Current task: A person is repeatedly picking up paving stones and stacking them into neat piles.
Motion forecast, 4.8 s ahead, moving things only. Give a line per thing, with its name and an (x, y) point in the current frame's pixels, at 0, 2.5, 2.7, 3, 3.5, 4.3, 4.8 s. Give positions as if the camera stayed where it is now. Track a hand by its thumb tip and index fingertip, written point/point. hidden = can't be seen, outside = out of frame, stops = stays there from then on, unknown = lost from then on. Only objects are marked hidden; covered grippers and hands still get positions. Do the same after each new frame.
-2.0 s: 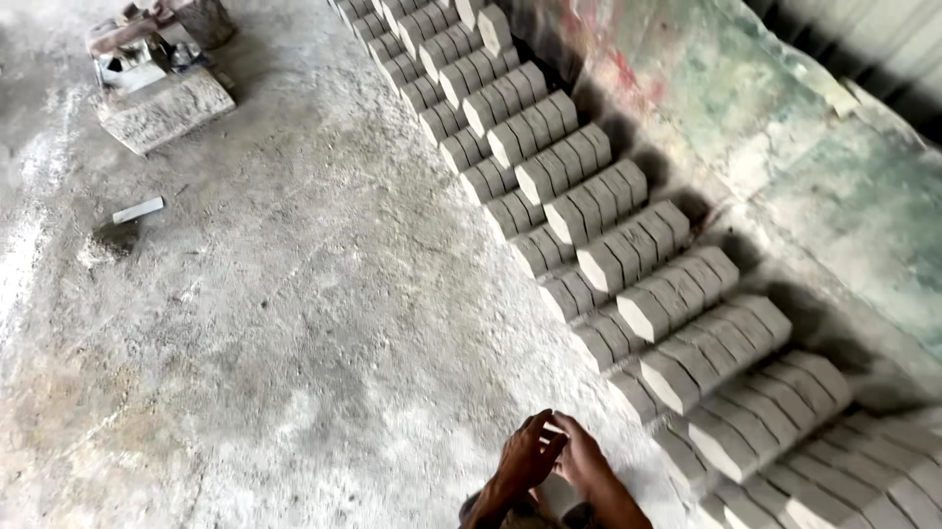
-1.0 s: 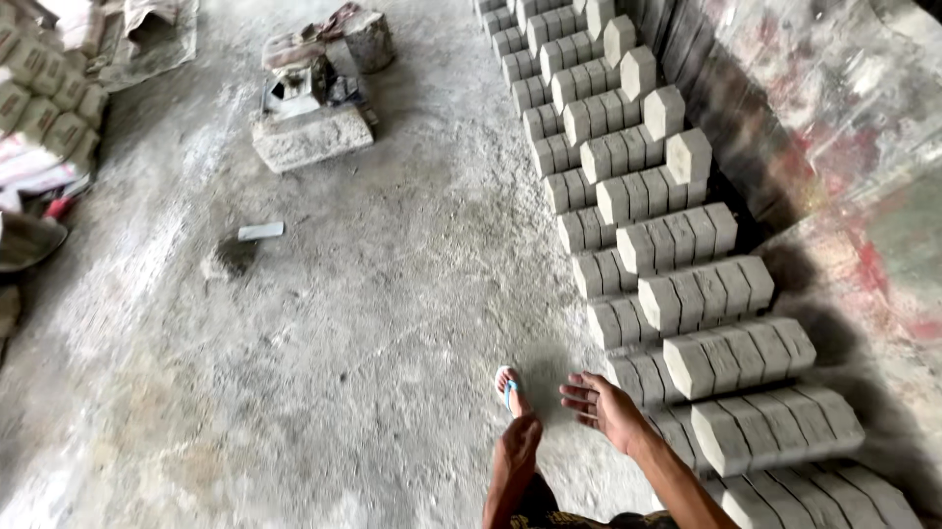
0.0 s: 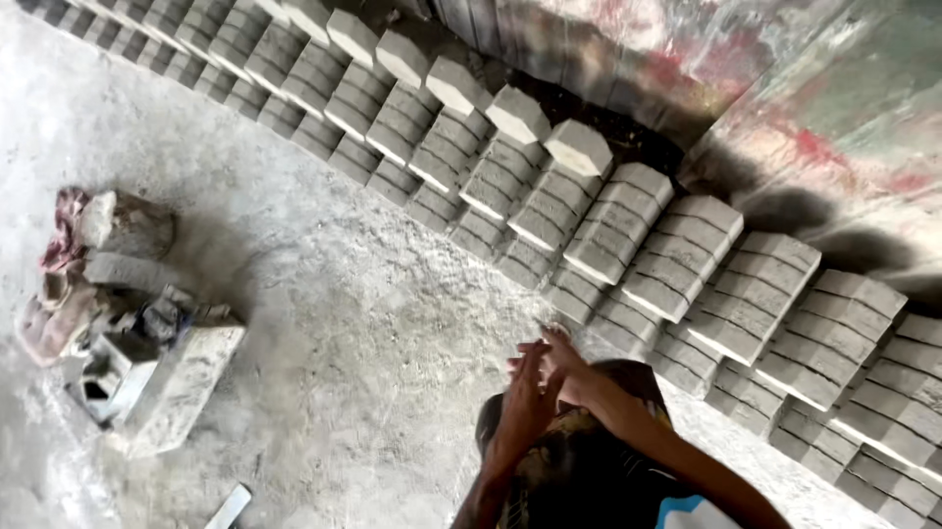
grey hexagonal paving stone: (578, 147) (523, 385) (581, 416) outside outside outside outside
right hand: (531, 343)/(537, 327) (545, 400)/(552, 419) (601, 433)/(603, 455) outside outside outside outside

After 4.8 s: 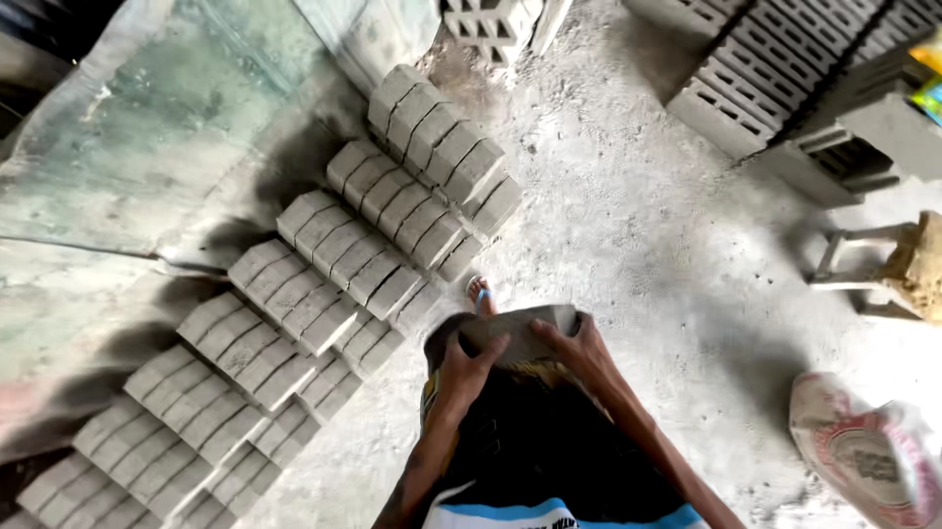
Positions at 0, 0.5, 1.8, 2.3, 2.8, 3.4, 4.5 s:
grey hexagonal paving stone: (517, 334) (504, 199) (491, 181) (489, 180) (488, 181) hidden hidden
left hand: (511, 332)/(457, 328) (503, 199)/(463, 219) (488, 182)/(466, 202) (482, 183)/(465, 206) (482, 203)/(474, 224) (474, 397)/(440, 395) outside
right hand: (501, 320)/(555, 314) (491, 194)/(525, 186) (492, 174)/(504, 155) (490, 170)/(511, 158) (505, 189)/(513, 165) (414, 389)/(442, 413) outside

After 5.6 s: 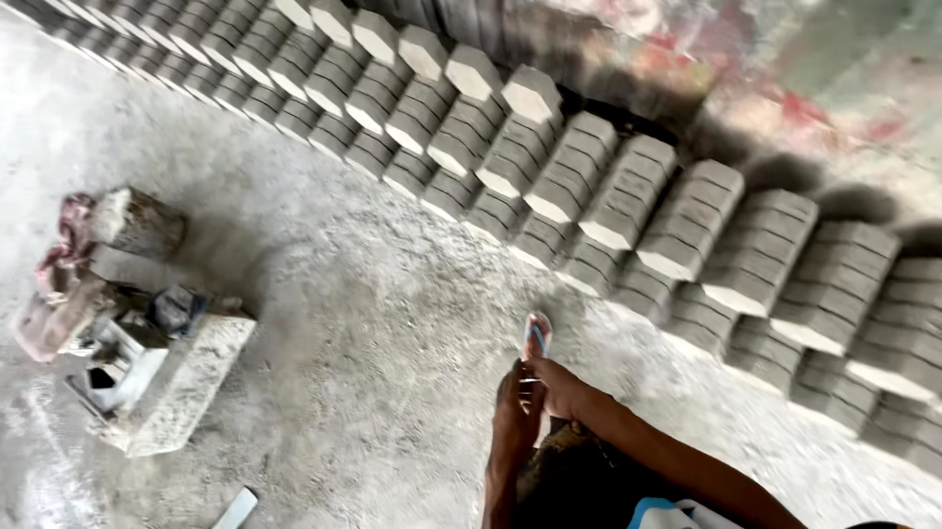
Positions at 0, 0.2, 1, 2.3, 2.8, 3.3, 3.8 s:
grey hexagonal paving stone: (531, 93) (531, 93) (531, 93) (535, 90) (470, 187) (505, 248) (629, 332)
left hand: (540, 387)/(520, 359) (486, 307)/(485, 296) (471, 136)/(470, 129) (538, 71)/(521, 82) (462, 193)/(452, 190) (521, 217)/(514, 195) (632, 324)/(618, 289)
right hand: (516, 361)/(513, 370) (473, 295)/(468, 306) (503, 153)/(496, 161) (537, 78)/(558, 108) (487, 149)/(504, 172) (514, 256)/(529, 281) (659, 349)/(645, 369)

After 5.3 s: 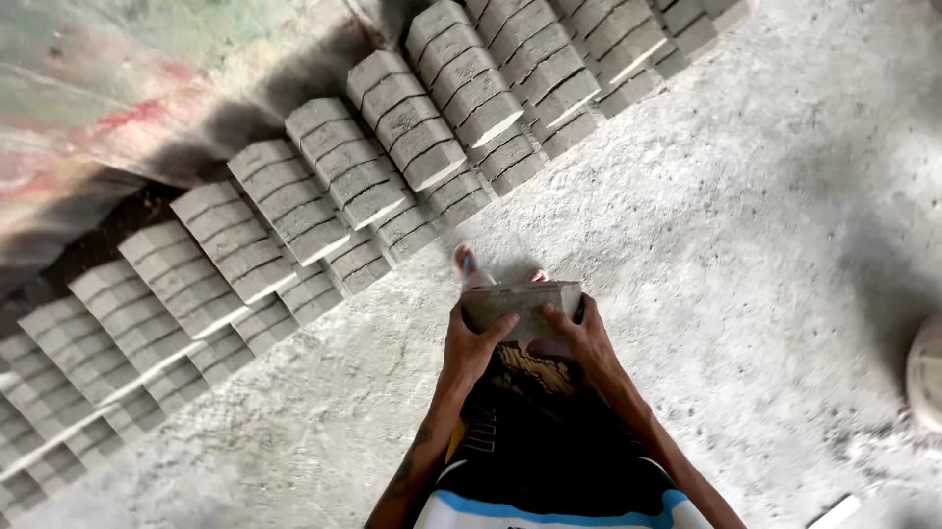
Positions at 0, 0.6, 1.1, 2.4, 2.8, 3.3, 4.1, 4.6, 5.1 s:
grey hexagonal paving stone: (521, 309) (527, 192) (512, 160) (503, 150) (504, 152) (496, 153) (496, 153) (496, 153) hidden
left hand: (523, 307)/(464, 294) (529, 190)/(484, 210) (511, 155)/(485, 168) (497, 144)/(473, 161) (498, 152)/(482, 171) (525, 187)/(515, 197) (515, 308)/(497, 302) (416, 494)/(425, 459) (235, 517)/(248, 488)
right hand: (529, 304)/(566, 294) (512, 178)/(543, 167) (521, 157)/(535, 144) (508, 137)/(525, 127) (502, 131)/(525, 134) (521, 172)/(531, 191) (504, 278)/(505, 295) (420, 445)/(431, 455) (271, 480)/(279, 482)

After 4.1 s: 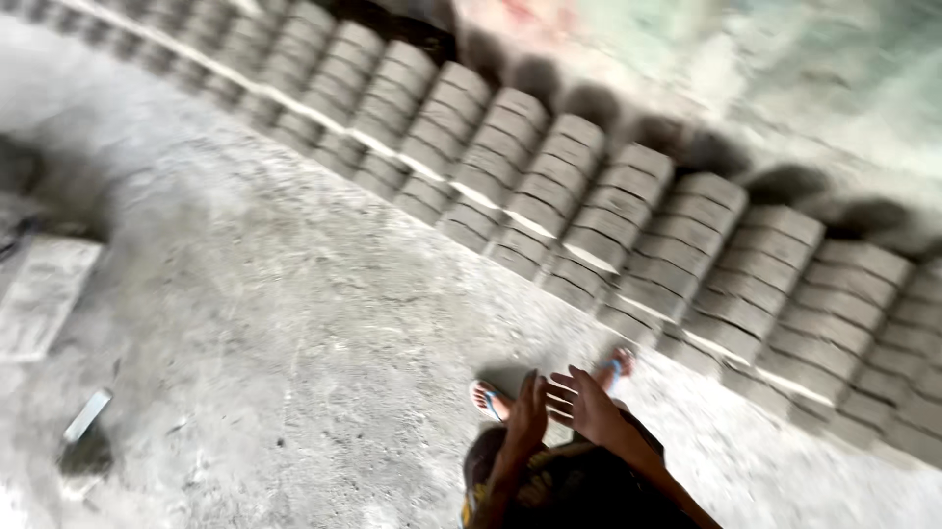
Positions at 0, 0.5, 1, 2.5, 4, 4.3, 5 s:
grey hexagonal paving stone: hidden outside outside outside outside (221, 67) (197, 146)
left hand: (544, 391)/(540, 372) (349, 386)/(375, 377) (271, 243)/(288, 239) (16, 28)/(41, 47) outside (202, 46)/(204, 50) (188, 137)/(197, 130)
right hand: (570, 368)/(552, 376) (385, 366)/(378, 380) (299, 254)/(298, 261) (56, 32)/(66, 50) outside (235, 77)/(223, 60) (186, 123)/(210, 153)

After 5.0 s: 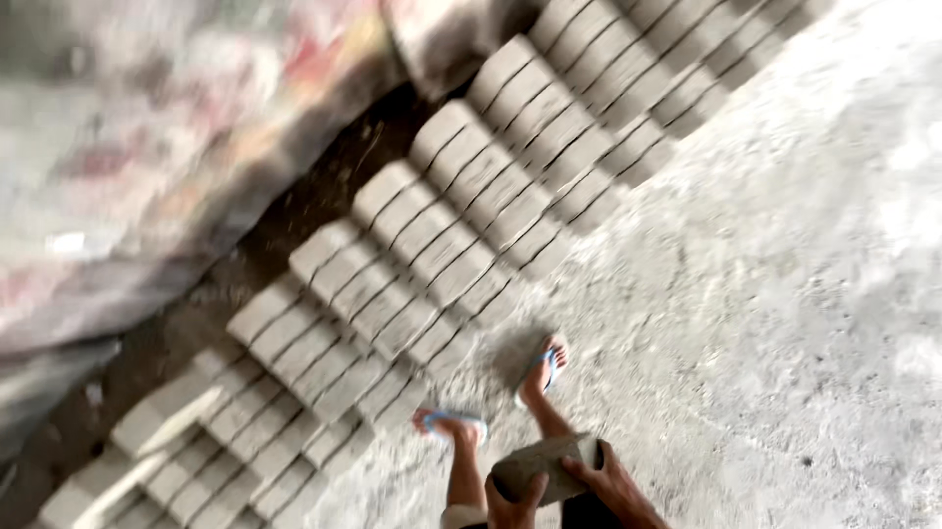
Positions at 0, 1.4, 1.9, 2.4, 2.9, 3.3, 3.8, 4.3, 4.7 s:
grey hexagonal paving stone: (546, 469) outside outside outside (782, 16) (764, 22) stops
left hand: (543, 476)/(495, 471) outside outside outside/(896, 0) (798, 14)/(740, 52) (772, 14)/(719, 49) (769, 11)/(716, 50) (778, 5)/(730, 40) (777, 38)/(741, 72)
right hand: (564, 459)/(581, 441) outside outside outside (787, 23)/(781, 18) (769, 21)/(762, 14) (771, 9)/(763, 4) (778, 0)/(777, 5) (793, 10)/(797, 12)

